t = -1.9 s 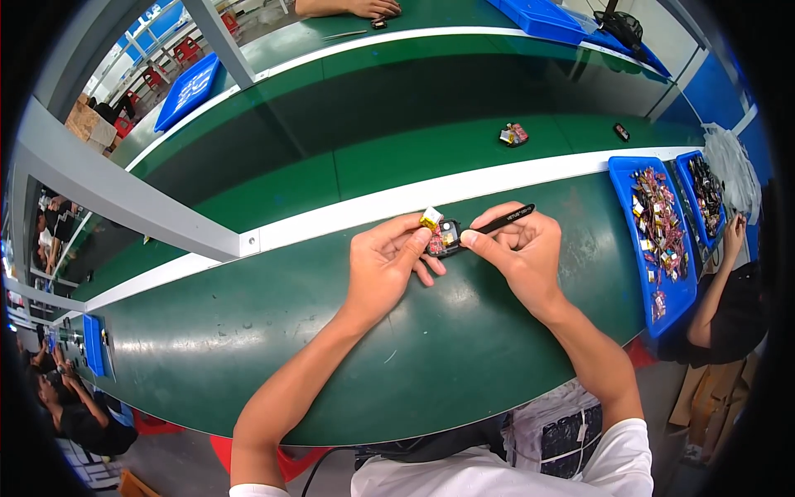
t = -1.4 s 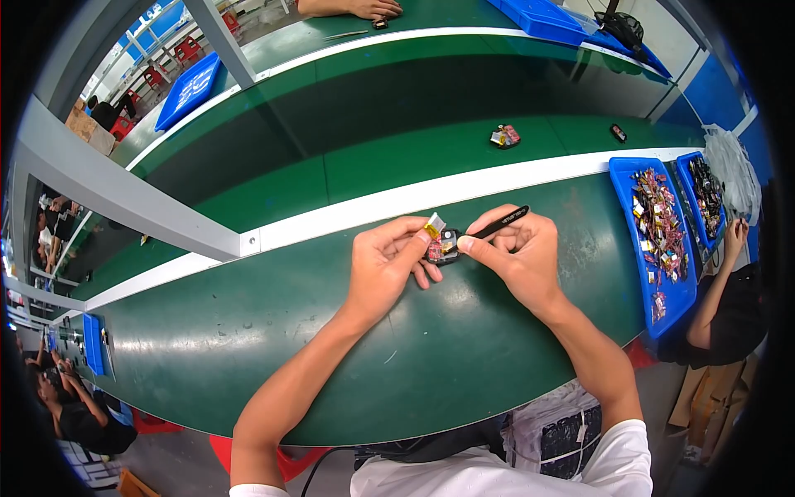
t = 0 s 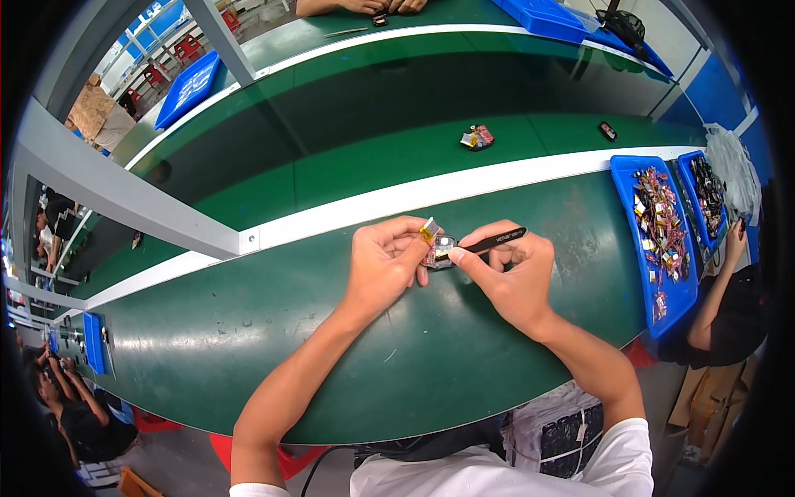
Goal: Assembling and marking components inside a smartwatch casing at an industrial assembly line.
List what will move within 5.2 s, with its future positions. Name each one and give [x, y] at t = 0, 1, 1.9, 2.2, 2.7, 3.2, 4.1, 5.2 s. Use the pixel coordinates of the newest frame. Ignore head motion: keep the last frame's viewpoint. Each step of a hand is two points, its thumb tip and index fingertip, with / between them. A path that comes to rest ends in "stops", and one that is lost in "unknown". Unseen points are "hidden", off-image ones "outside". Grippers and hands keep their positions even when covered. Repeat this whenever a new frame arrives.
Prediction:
black tweezers: [493, 240] [511, 262] [540, 256] [543, 259] [564, 252] [581, 219] [591, 222] [589, 208]
black smartwatch casing with components: [440, 250] [463, 241] [503, 232] [503, 232] [526, 227] [421, 129] [324, 132] [324, 132]
black smartwatch casing with components: [478, 138] [478, 138] [478, 138] [478, 138] [478, 138] [478, 138] [478, 138] [511, 164]
left hand: [428, 236]/[439, 234] [448, 227]/[460, 226] [485, 226]/[494, 218] [496, 232]/[496, 223] [516, 225]/[515, 218] [416, 126]/[413, 130] [449, 156]/[416, 159] [503, 165]/[492, 168]
right hand: [460, 251]/[465, 244] [485, 263]/[496, 257] [518, 254]/[523, 254] [519, 257]/[522, 256] [542, 251]/[547, 250] [561, 221]/[576, 212] [574, 225]/[587, 221] [579, 211]/[581, 202]

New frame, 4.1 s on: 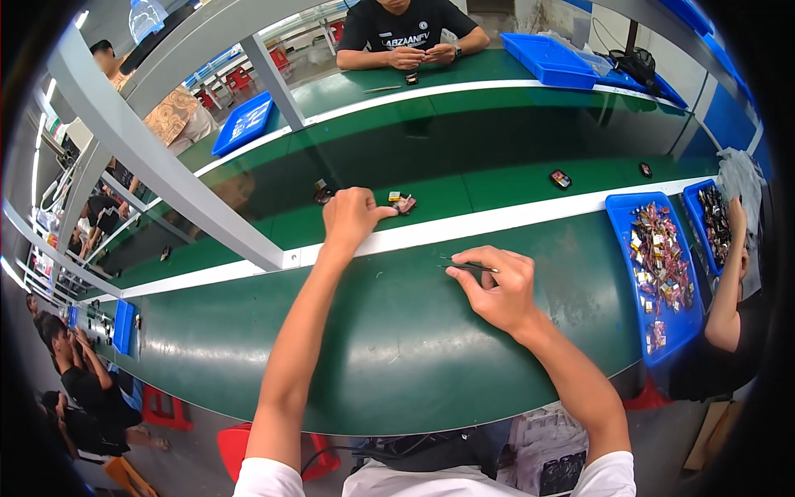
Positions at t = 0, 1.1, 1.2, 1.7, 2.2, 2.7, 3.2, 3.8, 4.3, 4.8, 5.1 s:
black tweezers: [472, 266] [486, 253] [491, 251] [499, 241] [494, 238] [500, 250] [495, 252] [495, 251] [498, 252] [494, 268] [493, 272]
black smartwatch casing with components: [402, 203] [422, 220] [432, 232] [444, 248] [437, 249] [451, 262] stops
left hand: [392, 213]/[365, 216] [412, 222]/[407, 224] [421, 233]/[418, 237] [430, 245]/[438, 248] [429, 253]/[432, 240] [439, 261]/[444, 249] [440, 264]/[445, 251] [441, 271]/[449, 253] [440, 263]/[447, 253] [436, 258]/[445, 253] [436, 257]/[446, 252]
right hand: [456, 268]/[464, 264] [477, 256]/[477, 249] [482, 254]/[483, 247] [488, 246]/[493, 238] [478, 244]/[487, 237] [478, 261]/[489, 248] [474, 263]/[484, 253] [473, 264]/[482, 254] [472, 266]/[481, 255] [467, 273]/[476, 267] [467, 274]/[476, 269]

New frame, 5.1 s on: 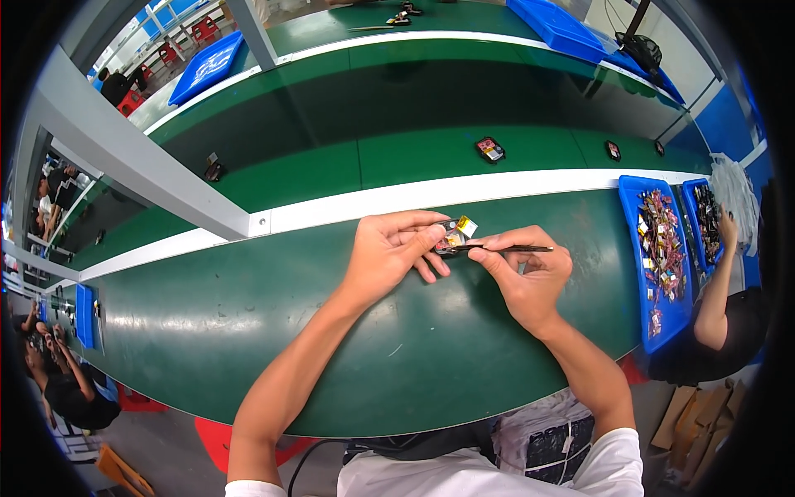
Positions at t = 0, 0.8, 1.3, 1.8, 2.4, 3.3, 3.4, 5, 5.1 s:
black tweezers: [507, 248] [504, 248] [501, 245] [496, 254] [459, 268] [472, 230] [479, 229] [507, 227] [508, 228]
black smartwatch casing with components: [453, 236] [450, 236] [451, 240] [453, 241] [420, 236] [283, 154] [292, 149] [304, 144] [304, 144]
black smartwatch casing with components: [489, 149] [489, 149] [489, 149] [489, 149] [489, 149] [489, 149] [489, 149] [484, 186] [489, 189]
left hand: [439, 227]/[448, 220] [436, 224]/[447, 219] [438, 227]/[448, 223] [442, 238]/[448, 225] [419, 235]/[419, 224] [288, 144]/[283, 151] [289, 144]/[281, 153] [471, 184]/[479, 156] [476, 187]/[483, 157]
right hand: [476, 249]/[488, 245] [473, 250]/[485, 243] [473, 251]/[485, 242] [468, 258]/[478, 252] [446, 263]/[451, 264] [446, 237]/[458, 229] [455, 235]/[467, 227] [487, 232]/[499, 224] [488, 232]/[499, 224]

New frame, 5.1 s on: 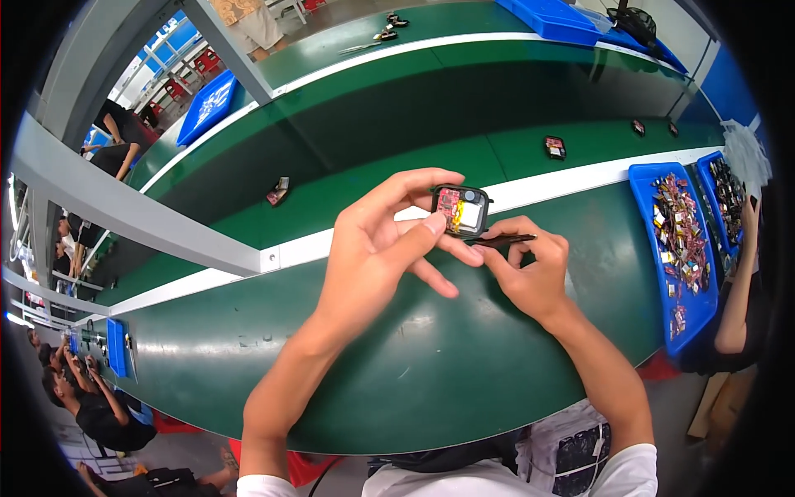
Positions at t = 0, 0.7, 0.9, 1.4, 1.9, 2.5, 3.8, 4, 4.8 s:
black tweezers: [501, 240] [522, 236] [519, 236] [508, 239] [511, 239] [511, 238] [486, 237] [485, 239] hidden
black smartwatch casing with components: [461, 210] [499, 266] [504, 283] [506, 306] [507, 301] [496, 290] [289, 197] stops
black smartwatch casing with components: [554, 148] [554, 148] [554, 148] [554, 148] [554, 148] [554, 148] [554, 148] [524, 163] [582, 202]
left hand: [446, 211]/[456, 176] [457, 284]/[484, 218] [451, 301]/[489, 232] [459, 321]/[492, 255] [452, 321]/[492, 250] [450, 312]/[479, 244] [417, 150]/[413, 144] [463, 153]/[454, 151] [530, 202]/[532, 173]

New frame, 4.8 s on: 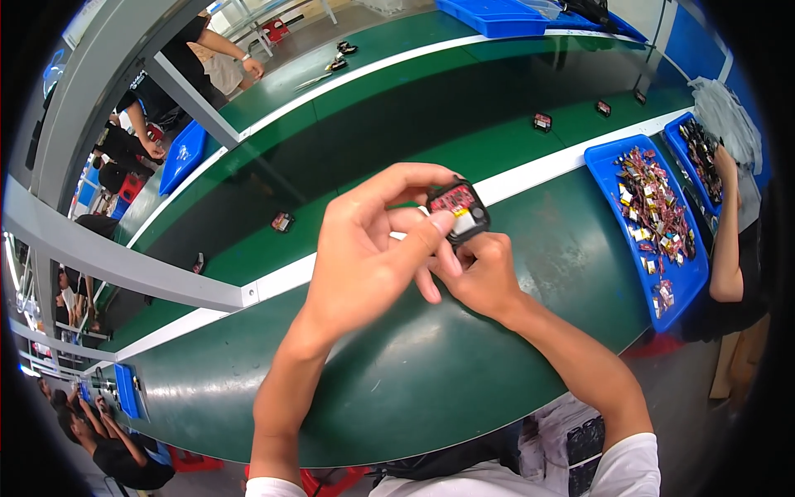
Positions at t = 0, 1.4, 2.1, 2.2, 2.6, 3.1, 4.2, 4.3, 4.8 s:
black tweezers: hidden hidden [510, 199] [523, 203] [485, 294] [489, 298] [490, 311] [488, 311] [483, 317]
black smartwatch casing with components: [457, 211] [507, 262] [345, 261] [328, 262] [375, 255] [400, 265] [393, 267] [394, 265] [386, 262]
left hand: [450, 213]/[455, 183] [470, 277]/[482, 208] [372, 225]/[389, 218] [371, 229]/[387, 221] [387, 251]/[397, 225] [393, 268]/[404, 241] [385, 272]/[394, 241] [387, 270]/[394, 239] [383, 263]/[394, 236]
right hand: [433, 257]/[440, 248] [425, 265]/[432, 250] [475, 211]/[490, 211] [488, 211]/[506, 205] [444, 298]/[465, 289] [448, 302]/[467, 294] [446, 320]/[478, 303] [444, 318]/[470, 304] [444, 319]/[466, 312]

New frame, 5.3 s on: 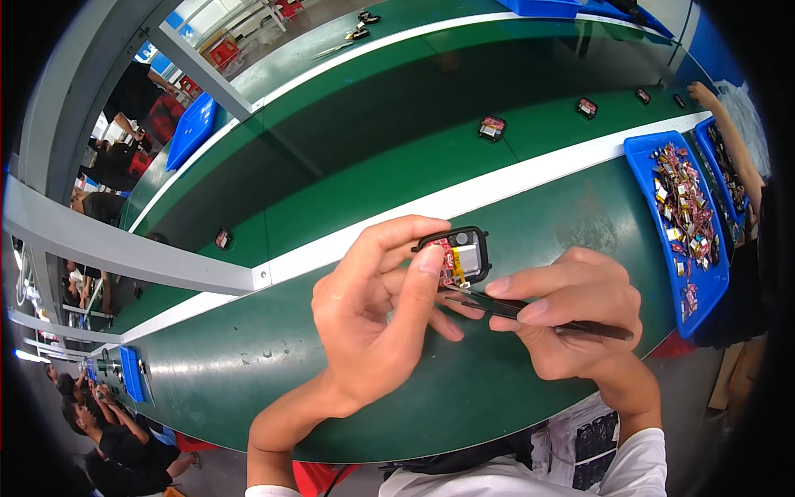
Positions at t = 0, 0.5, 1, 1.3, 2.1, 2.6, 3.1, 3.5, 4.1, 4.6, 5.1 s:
black tweezers: [537, 316] [536, 320] [540, 322] [538, 320] [535, 332] [562, 315] [564, 319] [493, 245] [484, 239] [480, 237] [486, 234]
black smartwatch casing with components: [453, 257] [453, 262] [459, 264] [459, 269] [458, 276] [456, 263] [450, 273] [317, 182] [306, 187] hidden hidden
black smartwatch casing with components: [492, 128] [492, 128] [492, 128] [492, 128] [492, 128] [492, 128] [492, 128] [492, 128] [415, 160] [401, 176] [471, 155]
left hand: [427, 252]/[438, 221] [430, 256]/[439, 224] [430, 263]/[441, 226] [440, 268]/[445, 229] [442, 279]/[445, 242] [426, 272]/[433, 222] [408, 280]/[416, 224] [306, 176]/[311, 173] [395, 149]/[399, 138] [365, 170]/[361, 165] [379, 173]/[386, 157]
right hand: [488, 315]/[520, 310] [489, 318]/[527, 313] [491, 320]/[530, 317] [493, 317]/[528, 318] [491, 323]/[522, 328] [504, 327]/[567, 310] [507, 330]/[580, 313] [467, 250]/[483, 239] [462, 246]/[475, 235] stops

